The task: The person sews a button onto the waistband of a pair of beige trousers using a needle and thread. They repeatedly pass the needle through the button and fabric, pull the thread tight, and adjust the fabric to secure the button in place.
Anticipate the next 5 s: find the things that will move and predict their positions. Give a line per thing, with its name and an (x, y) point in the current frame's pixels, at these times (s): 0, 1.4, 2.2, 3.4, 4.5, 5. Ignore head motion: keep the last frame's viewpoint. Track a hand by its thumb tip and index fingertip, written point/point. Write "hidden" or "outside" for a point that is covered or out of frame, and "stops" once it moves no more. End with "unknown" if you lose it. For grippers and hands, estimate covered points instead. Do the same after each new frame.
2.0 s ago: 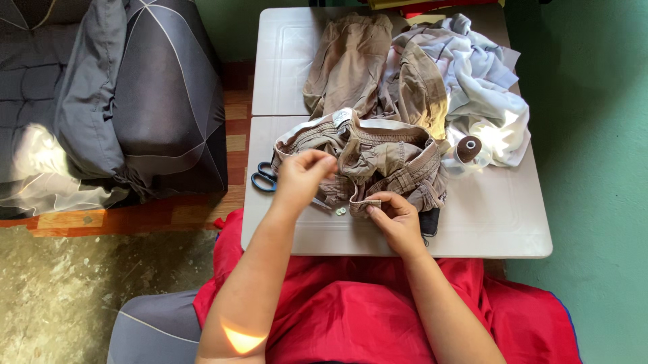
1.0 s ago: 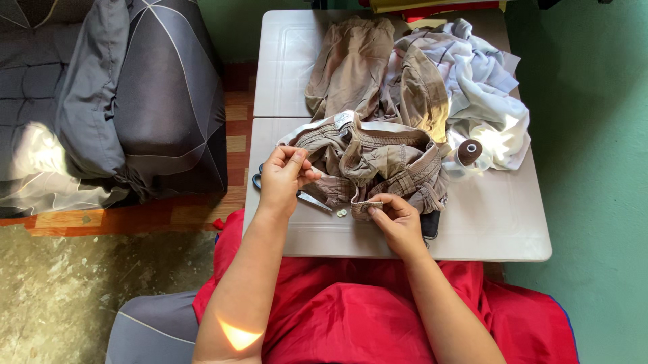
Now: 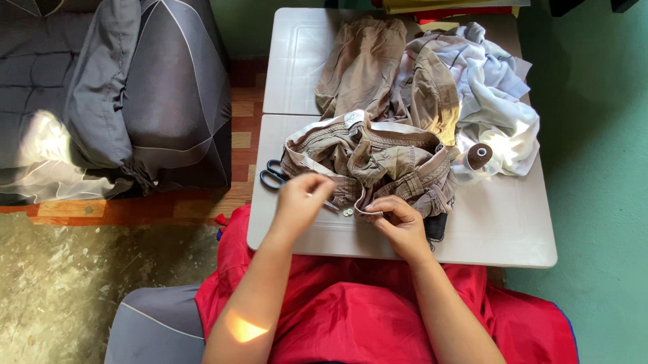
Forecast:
sewing needle with thread: (334, 182) (356, 184) (333, 176) (339, 196) (360, 212) (363, 211)
left hand: (331, 184)/(330, 184) (352, 182)/(355, 182) (321, 179)/(329, 176) (323, 200)/(328, 195) (343, 206)/(350, 205) (346, 207)/(353, 206)

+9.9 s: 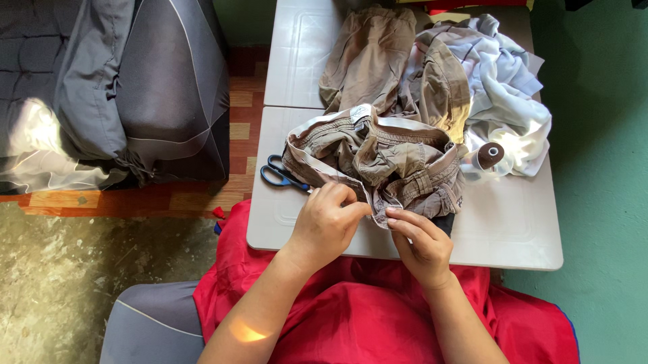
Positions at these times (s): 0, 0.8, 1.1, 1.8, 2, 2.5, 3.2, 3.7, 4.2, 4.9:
right hand: (394, 225)/(393, 218) (391, 224)/(386, 215) (388, 224)/(382, 216) stops

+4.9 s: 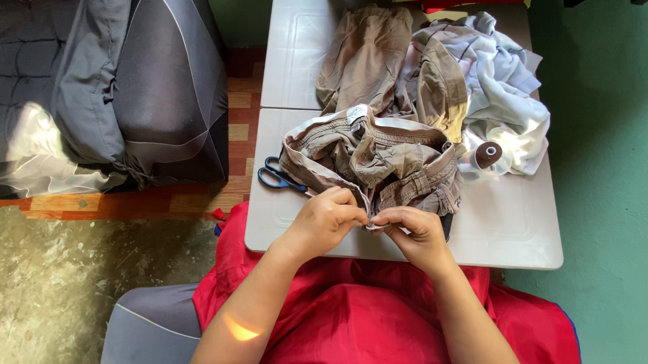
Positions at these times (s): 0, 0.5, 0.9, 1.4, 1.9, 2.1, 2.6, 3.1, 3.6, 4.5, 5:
sewing needle with thread: (370, 221) (367, 222) (365, 214) (367, 215) (368, 207) (365, 204) (364, 203) (364, 199) hidden hidden hidden
left hand: (359, 224)/(363, 221) (361, 225)/(362, 219) (351, 212)/(358, 206) (356, 211)/(360, 208) (358, 210)/(362, 204) (352, 203)/(358, 199) (354, 203)/(356, 200) (356, 204)/(360, 198) (364, 205)/(361, 199) (361, 205)/(353, 203) (362, 204)/(355, 205)
right hand: (383, 226)/(377, 220) (380, 225)/(377, 220) (382, 222)/(378, 212) (386, 218)/(382, 210) (385, 211)/(380, 203) (384, 207)/(380, 199) (379, 202)/(378, 197) (376, 202)/(380, 192) (374, 207)/(377, 199) (380, 207)/(382, 203) (373, 209)/(374, 204)

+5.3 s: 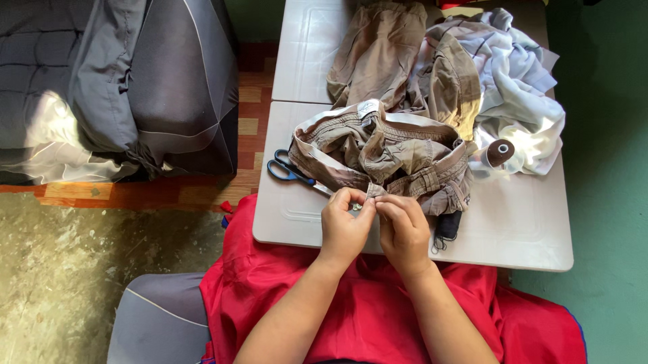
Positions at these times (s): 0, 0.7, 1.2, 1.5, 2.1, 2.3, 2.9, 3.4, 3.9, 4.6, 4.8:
sewing needle with thread: hidden hidden hidden hidden hidden (373, 198) (377, 198) (381, 200) (381, 198) (346, 185) (329, 184)
left hand: (371, 199)/(363, 200) (378, 202)/(369, 197) (373, 199)/(372, 203) (373, 199)/(371, 199) (374, 195)/(369, 188) (370, 202)/(367, 196) (373, 200)/(370, 198) (377, 203)/(376, 200) (376, 200)/(373, 196) (340, 190)/(343, 183) (321, 187)/(325, 180)
right hand: (381, 209)/(381, 203) (394, 202)/(398, 197) (384, 209)/(383, 208) (378, 206)/(387, 195) (387, 202)/(387, 195) (390, 199)/(392, 194) (379, 205)/(378, 190) (382, 205)/(381, 192) (381, 206)/(379, 193) (384, 205)/(384, 191) (384, 205)/(386, 191)

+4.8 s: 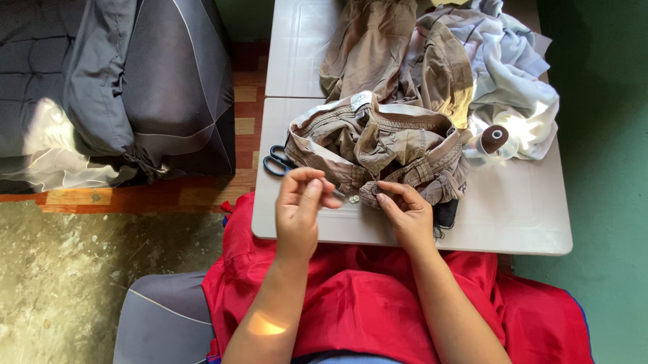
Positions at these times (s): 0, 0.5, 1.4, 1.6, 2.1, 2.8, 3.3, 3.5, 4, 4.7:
sewing needle with thread: (323, 179) (293, 172) (373, 187) (367, 193) (355, 205) (357, 222) (330, 182) (347, 186) (351, 199) (357, 216)
left hand: (315, 183)/(319, 176) (291, 176)/(289, 168) (368, 194)/(371, 184) (361, 198)/(364, 192) (345, 206)/(350, 201) (348, 220)/(353, 218) (337, 213)/(336, 195) (352, 209)/(350, 197) (381, 211)/(373, 206) (351, 221)/(354, 213)
right hand: (379, 199)/(380, 185) (379, 198)/(380, 186) (379, 197)/(381, 186) (379, 197)/(381, 186) (379, 197)/(381, 186) (384, 193)/(389, 185) (388, 192)/(391, 184) (388, 191)/(392, 184) (389, 191)/(395, 184) (392, 189)/(398, 184)

